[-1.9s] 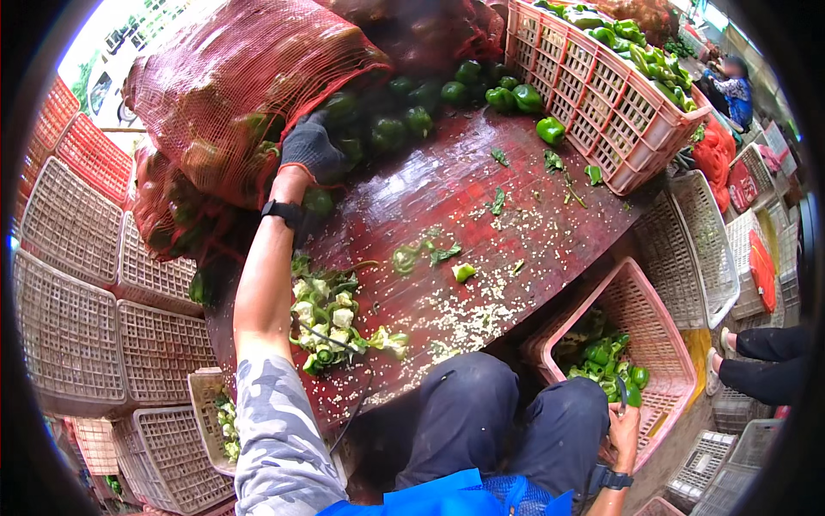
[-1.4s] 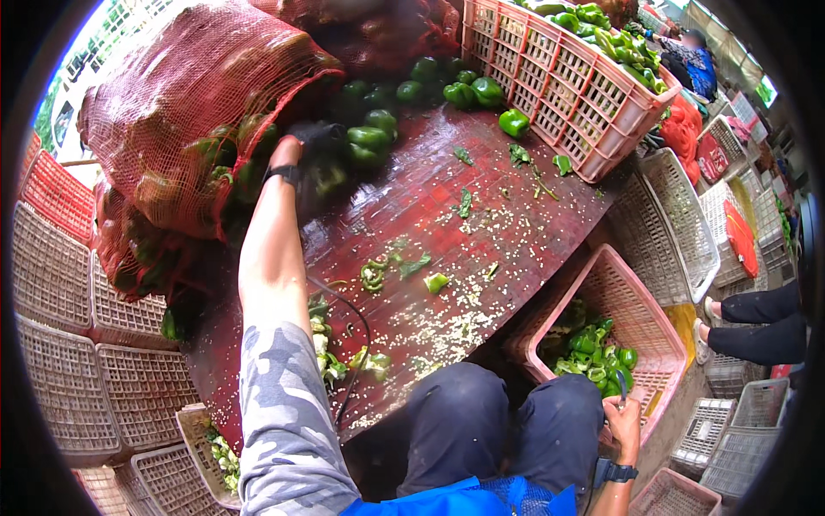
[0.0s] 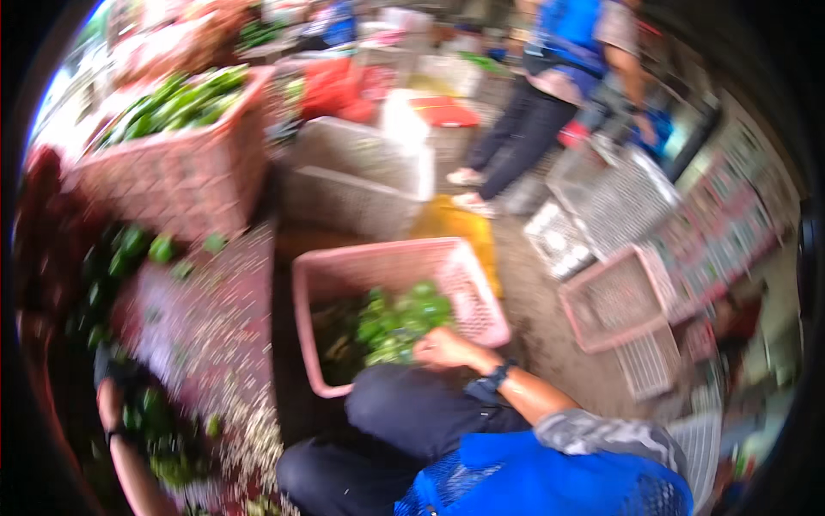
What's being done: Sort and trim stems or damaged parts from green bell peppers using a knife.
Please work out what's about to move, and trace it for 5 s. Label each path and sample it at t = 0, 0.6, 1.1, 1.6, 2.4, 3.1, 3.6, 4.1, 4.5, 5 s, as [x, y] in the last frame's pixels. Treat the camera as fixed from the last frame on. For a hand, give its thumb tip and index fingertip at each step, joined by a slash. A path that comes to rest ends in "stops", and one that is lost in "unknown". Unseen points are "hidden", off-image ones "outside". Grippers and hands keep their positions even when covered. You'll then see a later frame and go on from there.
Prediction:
small curved knife: hidden [422, 318] [381, 335] [458, 283] [468, 282] [477, 300] [460, 299] [457, 296] [460, 270] [457, 268]
green bell pepper: hidden hidden [331, 347] [426, 301] [408, 284] [391, 300] [436, 310] [427, 319] [421, 326] [360, 324]
left hand: [129, 363]/[109, 332] [97, 350]/[94, 334] [305, 344]/[308, 337] [424, 301]/[402, 269] [433, 291]/[401, 260] [329, 296]/[379, 274] [461, 330]/[418, 276] [437, 330]/[407, 298] [416, 319]/[397, 311] [317, 323]/[348, 298]
right hand: [421, 355]/[427, 360] [429, 342]/[429, 344] [382, 383]/[359, 304] [445, 338]/[436, 276] [481, 292]/[462, 314] [475, 319]/[464, 319] [447, 348]/[444, 271] [457, 340]/[432, 292] [451, 311]/[428, 302] [448, 282]/[429, 283]

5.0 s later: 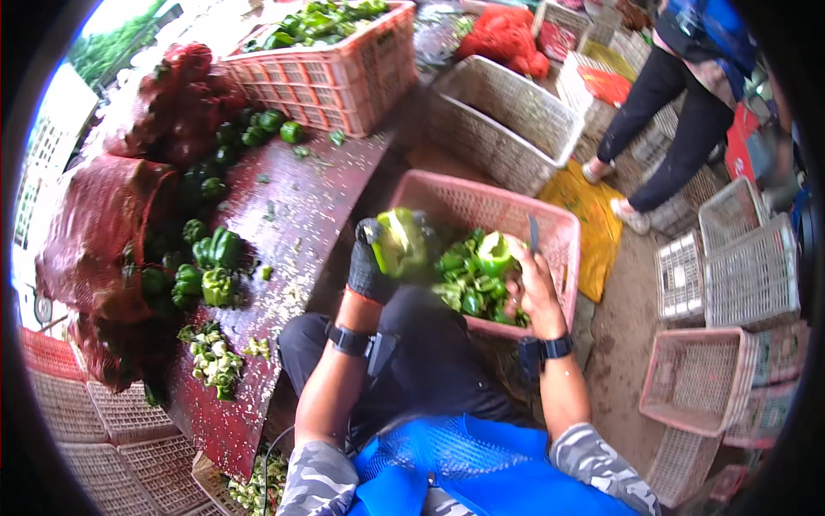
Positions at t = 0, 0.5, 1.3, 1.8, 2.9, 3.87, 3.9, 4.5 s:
small curved knife: [534, 239] [470, 87] [485, 173] [493, 243] [484, 243] [461, 240] [462, 236] [542, 215]
green bell pepper: [404, 243] [350, 268] [389, 283] [456, 261] [449, 250] [444, 249] [444, 247] [450, 231]
left hand: [364, 225]/[405, 216] [351, 263]/[356, 243] [393, 303]/[400, 271] [407, 282]/[421, 251] [453, 262]/[447, 225] [433, 255]/[438, 235] [432, 254]/[437, 235] [453, 244]/[454, 226]
right hand: [516, 247]/[503, 241] [446, 88]/[435, 96] [405, 304]/[392, 251] [476, 251]/[453, 243] [462, 260]/[465, 236] [457, 264]/[458, 244] [458, 263]/[459, 245] [499, 234]/[504, 211]

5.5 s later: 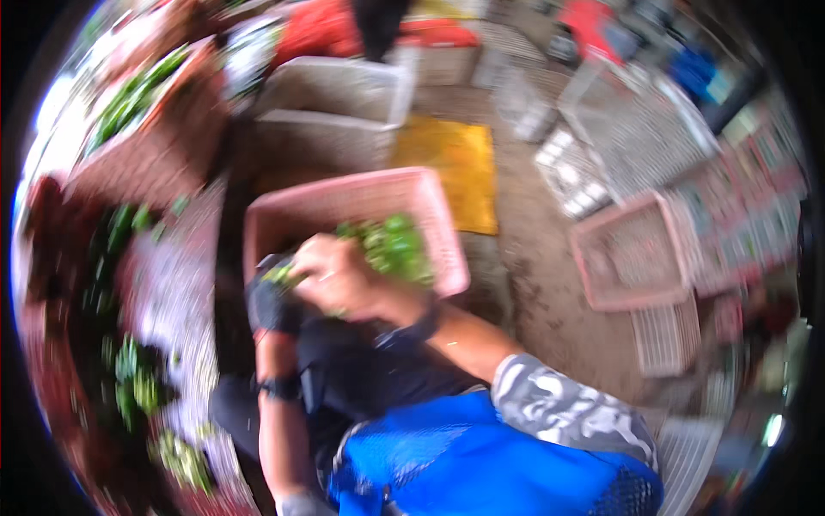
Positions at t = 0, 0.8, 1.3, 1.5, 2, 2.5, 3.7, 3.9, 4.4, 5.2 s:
small curved knife: hidden [343, 242] [370, 251] [374, 248] [376, 245] [381, 239] [379, 240] [349, 235] [229, 305] [280, 262]
green bell pepper: [281, 275] [263, 253] [265, 298] [262, 300] [192, 382] hidden hidden hidden hidden hidden
wrinkled light green bell pepper: [147, 391] [147, 391] [147, 391] [147, 391] [147, 391] [148, 394] [146, 390] [142, 370] [225, 301] [272, 277]
left hand: [300, 275]/[302, 272] [275, 254]/[268, 243] [275, 292]/[282, 275] [274, 290]/[279, 276] [198, 383]/[192, 366] [156, 403]/[137, 394] [155, 386]/[146, 385] [146, 387]/[150, 389] [248, 312]/[231, 297] [286, 275]/[289, 261]
right hand: [301, 283]/[296, 275] [351, 271]/[357, 264] [370, 278]/[373, 271] [377, 278]/[379, 273] [377, 273]/[378, 268] [385, 265]/[381, 250] [377, 267]/[375, 257] [346, 265]/[344, 254] [246, 339]/[224, 300] [286, 285]/[266, 264]

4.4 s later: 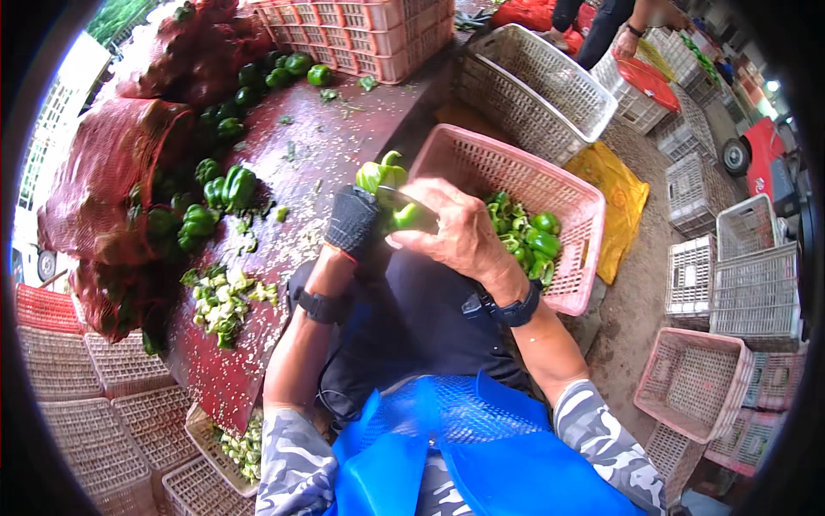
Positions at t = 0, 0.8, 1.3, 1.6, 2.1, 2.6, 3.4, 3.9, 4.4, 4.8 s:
small curved knife: [407, 197] [481, 192] [513, 178] [540, 175] [580, 188] [490, 184] [503, 204] [505, 218] [446, 190] [363, 205]
wrinkled light green bell pepper: [391, 191] [464, 199] [481, 178] [474, 181] [518, 188] [478, 186] [408, 186] hidden hidden hidden
large green bell pepper with long stem: [240, 187] [240, 187] [240, 187] [240, 187] [240, 187] [240, 187] [240, 187] [240, 187] [241, 185] [320, 232]
left hand: [390, 214]/[382, 191] [478, 207]/[481, 196] [472, 199]/[467, 196] [477, 209]/[471, 205] [521, 196]/[514, 188] [467, 201]/[466, 204] [403, 186]/[397, 189] [240, 202]/[226, 201] [248, 193]/[236, 181] [330, 243]/[308, 198]
right hand: [401, 237]/[405, 190] [472, 215]/[468, 185] [491, 195]/[491, 175] [506, 181]/[518, 160] [547, 197]/[550, 180] [477, 227]/[469, 209] [473, 222]/[470, 209] [504, 239]/[509, 222] [426, 211]/[430, 200] [344, 201]/[326, 202]

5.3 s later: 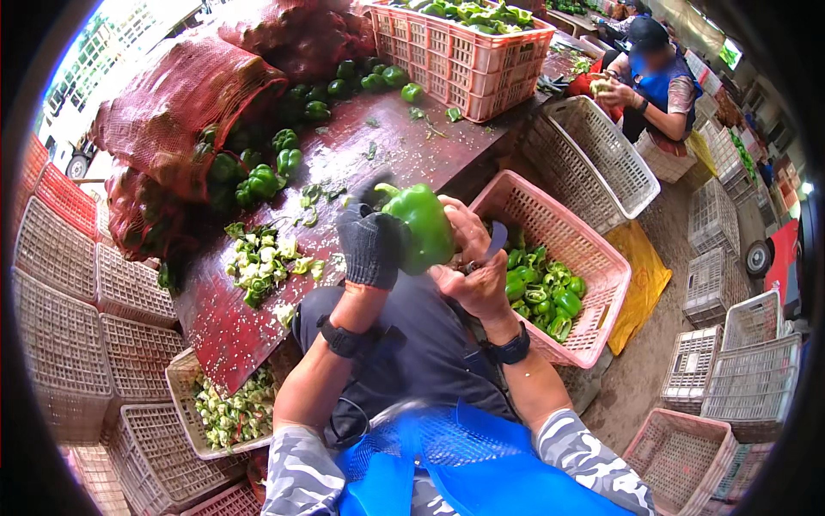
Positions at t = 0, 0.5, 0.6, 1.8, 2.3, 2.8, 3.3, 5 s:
small curved knife: [492, 245] [466, 221] [455, 216] [479, 221] [491, 225] [537, 221] hidden [570, 229]
large green bell pepper with long stem: [418, 227] [392, 220] [396, 225] [444, 224] [454, 231] [463, 234] [471, 240] [499, 229]
left hand: [389, 217]/[386, 183] [410, 222]/[393, 194] [413, 231]/[400, 201] [436, 234]/[434, 207] [458, 245]/[449, 210] [457, 240]/[455, 235] [471, 255]/[472, 240] [506, 232]/[507, 224]
right hand: [437, 271]/[445, 210] [459, 242]/[454, 222] [460, 233]/[453, 240] [454, 242]/[463, 197] [458, 240]/[463, 214] [498, 230]/[495, 215] [507, 256]/[523, 214] [537, 233]/[534, 225]

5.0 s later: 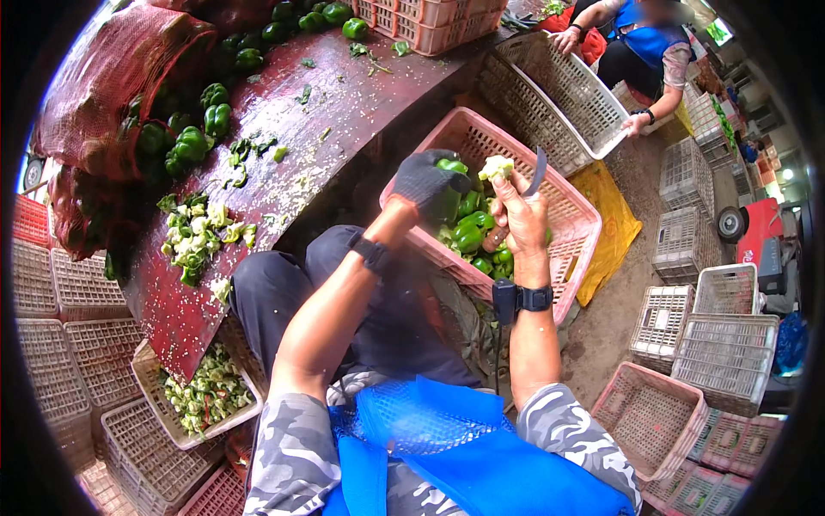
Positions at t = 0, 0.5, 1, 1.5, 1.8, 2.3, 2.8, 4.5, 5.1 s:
small curved knife: [536, 175] [458, 156] [420, 179] [412, 187] [403, 182] [350, 166] [357, 196] [358, 174] [531, 176]
large green bell pepper with long stem: [451, 174] [338, 177] hidden hidden hidden hidden hidden hidden hidden
lobed green bell pepper: [191, 144] [191, 144] [196, 139] [191, 146] [181, 143] [286, 151] [313, 146] [302, 219] [385, 200]
left hand: [459, 177]/[461, 168] [327, 182]/[325, 177] [196, 149]/[192, 134] [196, 156]/[191, 147] [189, 137]/[185, 141] [276, 141]/[288, 130] [272, 133]/[314, 125] [334, 221]/[333, 202] [399, 201]/[407, 188]
right hand: [496, 180]/[493, 169] [417, 183]/[420, 160] [393, 198]/[389, 198] [386, 205]/[383, 205] [380, 196]/[374, 200] [345, 183]/[340, 209] [348, 202]/[353, 214] [332, 245]/[309, 199] [491, 188]/[486, 164]

